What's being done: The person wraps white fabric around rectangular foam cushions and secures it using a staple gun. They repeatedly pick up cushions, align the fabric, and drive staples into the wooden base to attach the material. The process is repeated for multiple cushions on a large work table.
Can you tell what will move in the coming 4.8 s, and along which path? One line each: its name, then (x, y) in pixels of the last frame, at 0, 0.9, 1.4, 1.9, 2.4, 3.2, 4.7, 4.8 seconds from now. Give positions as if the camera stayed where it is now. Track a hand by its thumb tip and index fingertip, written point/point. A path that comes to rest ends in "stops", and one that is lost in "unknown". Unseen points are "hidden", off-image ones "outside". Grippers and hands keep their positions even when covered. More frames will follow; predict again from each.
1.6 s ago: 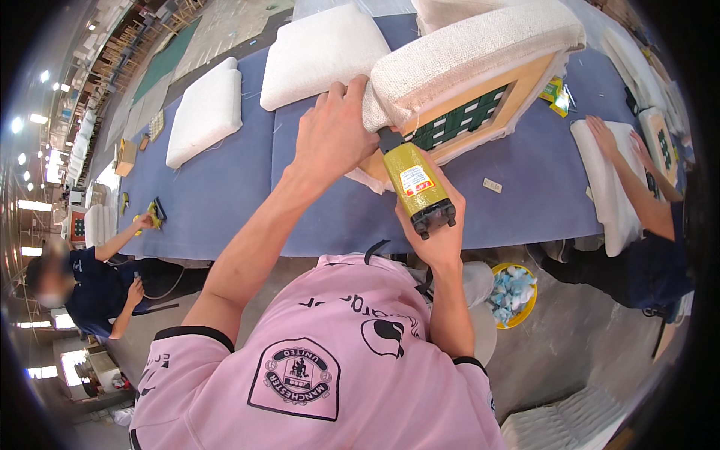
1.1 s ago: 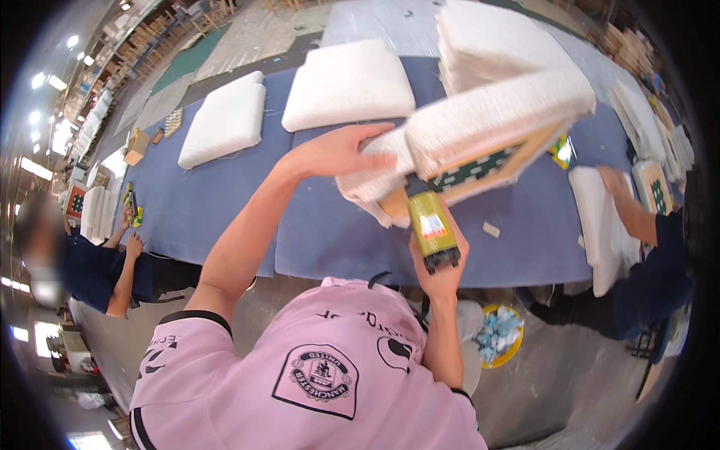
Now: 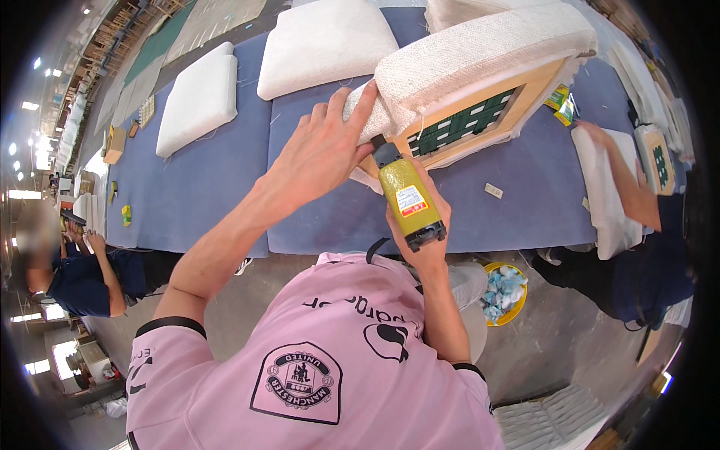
white upholstered seat cushion with wooden base and green webbing: (467, 99) (465, 95) (462, 97) (458, 97) (464, 98) (443, 96) hidden hidden
yellow and black pneumatic staple gun: (407, 196) (407, 193) (390, 191) (372, 193) (454, 211) (448, 215) (445, 221) (445, 221)
left hand: (360, 146)/(369, 86) (365, 132)/(363, 84) (348, 145)/(365, 86) (333, 147)/(359, 80) (371, 111)/(358, 59) (349, 130)/(337, 100) unknown
right hand: (390, 205)/(406, 159) (395, 206)/(412, 156) (378, 204)/(393, 154) (358, 209)/(376, 153) (423, 206)/(428, 181) (461, 217)/(470, 218) (581, 161)/(582, 168) (572, 183)/(571, 188)

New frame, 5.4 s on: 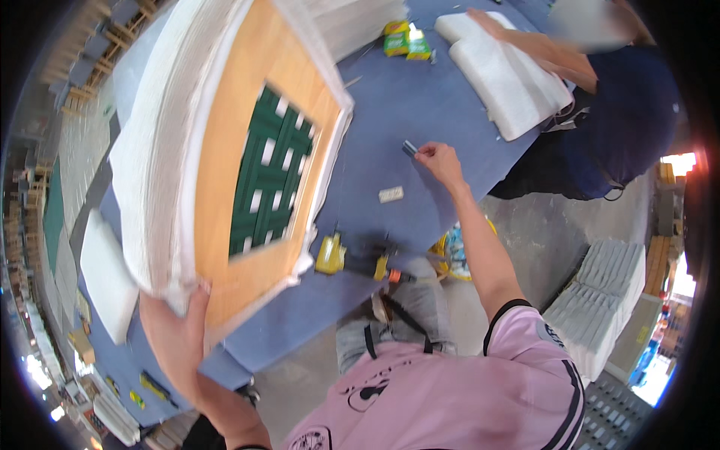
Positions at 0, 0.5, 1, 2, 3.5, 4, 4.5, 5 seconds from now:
white upholstered seat cushion with wooden base and green webbing: (248, 169) (240, 185) (251, 168) stops
strip of metal staples: (411, 148) (365, 221) hidden hidden (369, 210) (370, 213) hidden hidden
left hand: (196, 282)/(165, 262) (210, 273)/(170, 245) (201, 268)/(163, 236) (196, 262)/(162, 232) (196, 260)/(161, 231) (194, 259)/(161, 228) stops
right hand: (417, 159)/(421, 155) (373, 240)/(368, 222) (355, 227)/(354, 218) (347, 232)/(342, 218) (369, 198)/(372, 190) (375, 221)/(376, 208) (360, 227)/(361, 222) (348, 237)/(358, 225)

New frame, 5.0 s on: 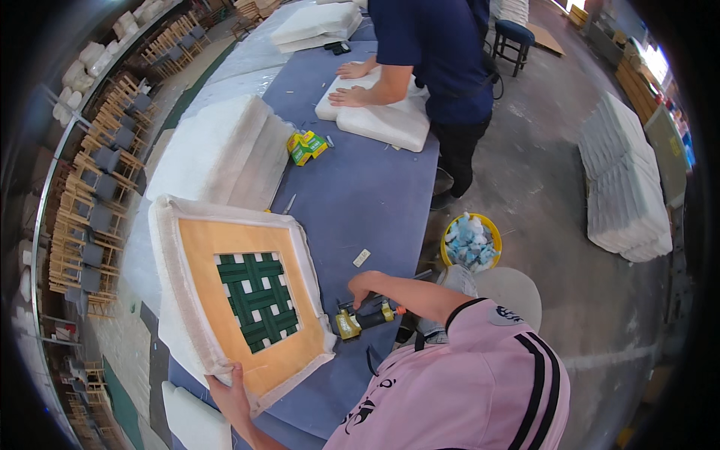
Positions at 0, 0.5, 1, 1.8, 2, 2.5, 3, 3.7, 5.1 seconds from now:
white upholstered seat cushion with wooden base and green webbing: (248, 297) (247, 294) (246, 298) (246, 297) (245, 300) (243, 302) (243, 295) (230, 312) (232, 320)
yellow and black pneumatic staple gun: (364, 318) (368, 315) (356, 325) (336, 347) (352, 333) (340, 334) (286, 406) (277, 389) (279, 408)
left hand: (236, 363)/(213, 358) (239, 363)/(215, 356) (241, 362)/(212, 355) (242, 362)/(214, 356) (245, 362)/(215, 357) (244, 363)/(216, 358) (215, 380)/(224, 364) (258, 376)/(218, 367) (270, 392)/(227, 373)
right hand: (356, 307)/(361, 294) (406, 289)/(418, 279) (388, 307)/(395, 293) (345, 341)/(348, 329) (356, 320)/(353, 310) (352, 333)/(327, 317) (313, 396)/(270, 373) (315, 375)/(288, 355) (313, 388)/(283, 368)

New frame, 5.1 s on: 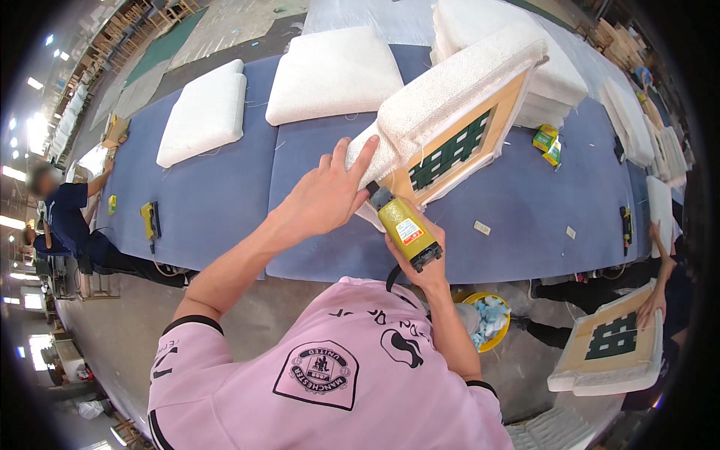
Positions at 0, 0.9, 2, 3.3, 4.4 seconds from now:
white upholstered seat cushion with wooden base and green webbing: (448, 133) (460, 134) (480, 250) (411, 153) (413, 141)
yellow and black pneumatic staple gun: (405, 228) (447, 248) hidden hidden (450, 256)
left hand: (360, 192)/(368, 136) (363, 174)/(363, 149) (420, 216)/(410, 192) (413, 119)/(372, 33) (240, 100)/(243, 95)
right hand: (386, 239)/(399, 200) (432, 249)/(439, 230) (530, 310)/(515, 307) (457, 224)/(439, 206) (541, 226)/(563, 206)

